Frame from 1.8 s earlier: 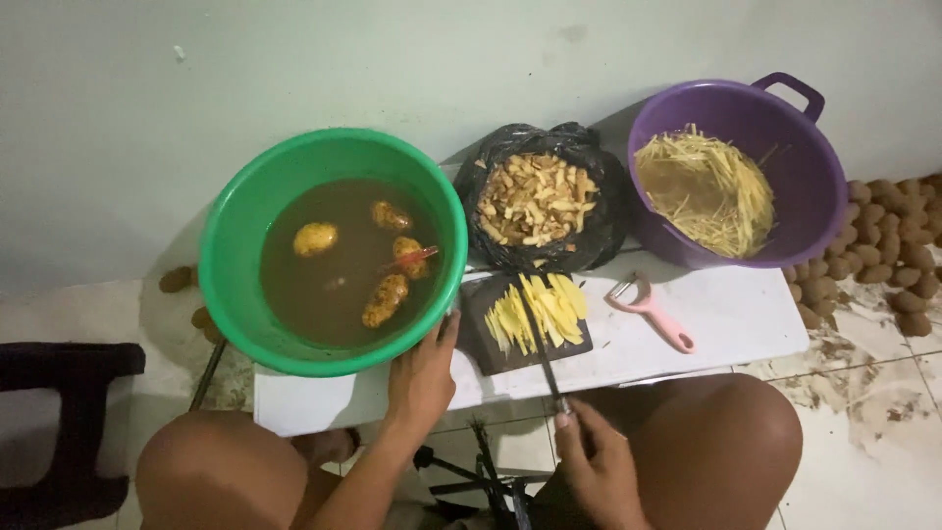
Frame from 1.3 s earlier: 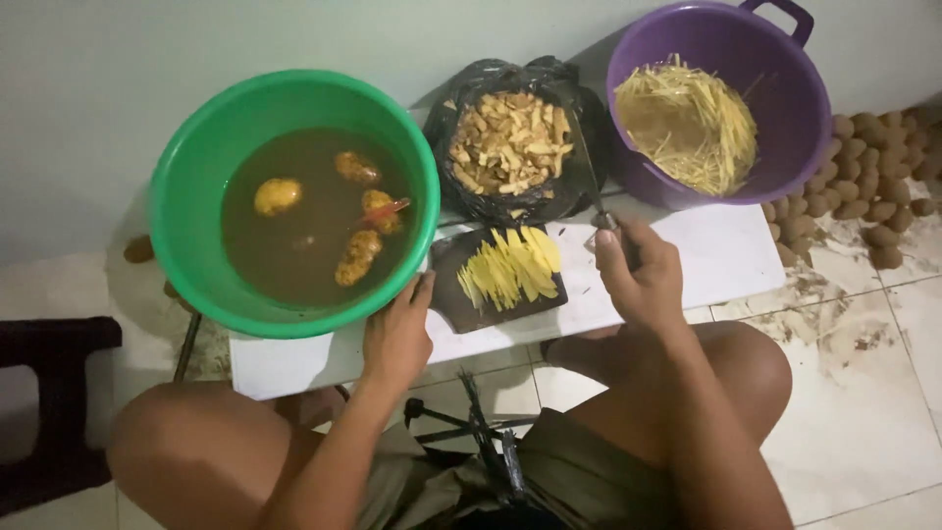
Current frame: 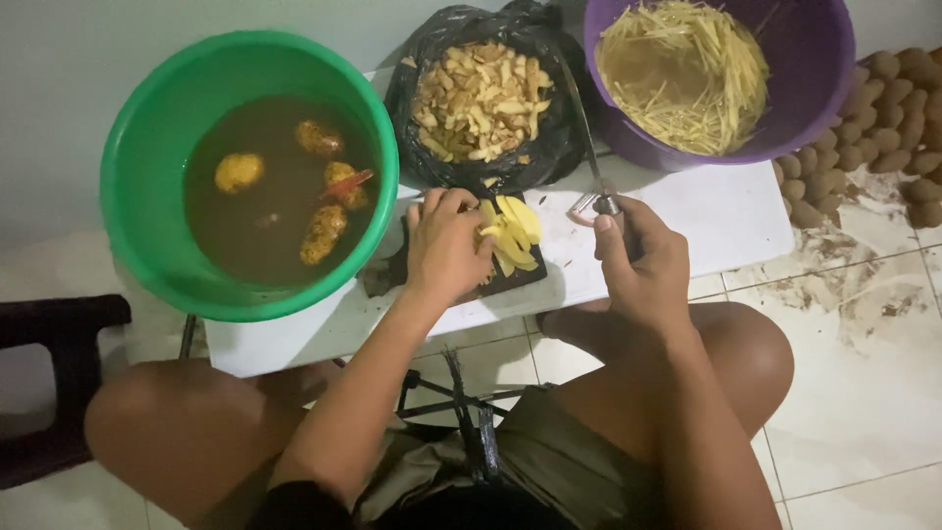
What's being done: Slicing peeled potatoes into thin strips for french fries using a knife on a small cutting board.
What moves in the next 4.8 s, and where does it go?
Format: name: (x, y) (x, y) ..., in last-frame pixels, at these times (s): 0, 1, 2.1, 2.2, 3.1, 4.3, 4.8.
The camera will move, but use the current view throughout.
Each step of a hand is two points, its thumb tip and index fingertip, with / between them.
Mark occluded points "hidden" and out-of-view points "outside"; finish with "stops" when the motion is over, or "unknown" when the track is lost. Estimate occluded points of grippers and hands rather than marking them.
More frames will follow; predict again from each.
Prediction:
kitchen knife: (595, 166) (571, 175) (513, 177) (519, 170) (538, 174) (460, 299) (473, 295)
yellow potato slice: hidden (457, 228) (450, 218) (449, 219) (430, 227) (406, 271) (404, 272)
pile of thin potato strips: (480, 244) (480, 244) (480, 244) (480, 244) (480, 244) (461, 242) (467, 240)
left hand: (488, 241)/(486, 229) (474, 221)/(471, 212) (449, 214)/(450, 215) (448, 213)/(450, 215) (431, 223)/(432, 220) (389, 261)/(394, 252) (388, 261)/(394, 249)
right hand: (606, 217)/(602, 206) (589, 221)/(588, 213) (529, 224)/(511, 229) (521, 218)/(513, 220) (518, 230)/(536, 219) (476, 348)/(484, 329) (481, 339)/(490, 324)

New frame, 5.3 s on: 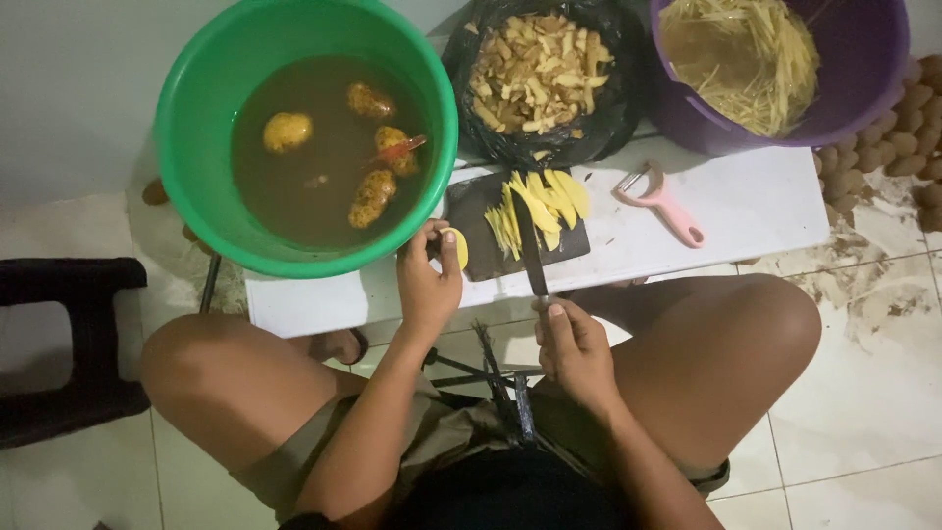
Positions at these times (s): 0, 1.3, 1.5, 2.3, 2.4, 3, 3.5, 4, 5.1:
kitchen knife: (534, 269) (512, 277) (508, 280) (510, 285) stops
yellow potato slice: (458, 247) (477, 231) (471, 223) (472, 229) (472, 229) (476, 233) (492, 241) (497, 254) (500, 256)
pile of thin potato strips: (506, 224) (525, 220) stops
left hand: (449, 236)/(446, 227) (461, 226)/(472, 215) (457, 224)/(467, 213) (460, 231)/(463, 201) (457, 227)/(463, 203) (468, 234)/(463, 207) (484, 246)/(488, 224) (483, 248)/(493, 240) (476, 252)/(493, 244)
right hand: (559, 309)/(533, 307) (531, 319)/(523, 311) (529, 323)/(521, 314) (528, 325)/(523, 315) (528, 325)/(523, 315) (527, 328)/(523, 321) (535, 341)/(527, 334) (527, 325)/(525, 320) (522, 328)/(524, 319)

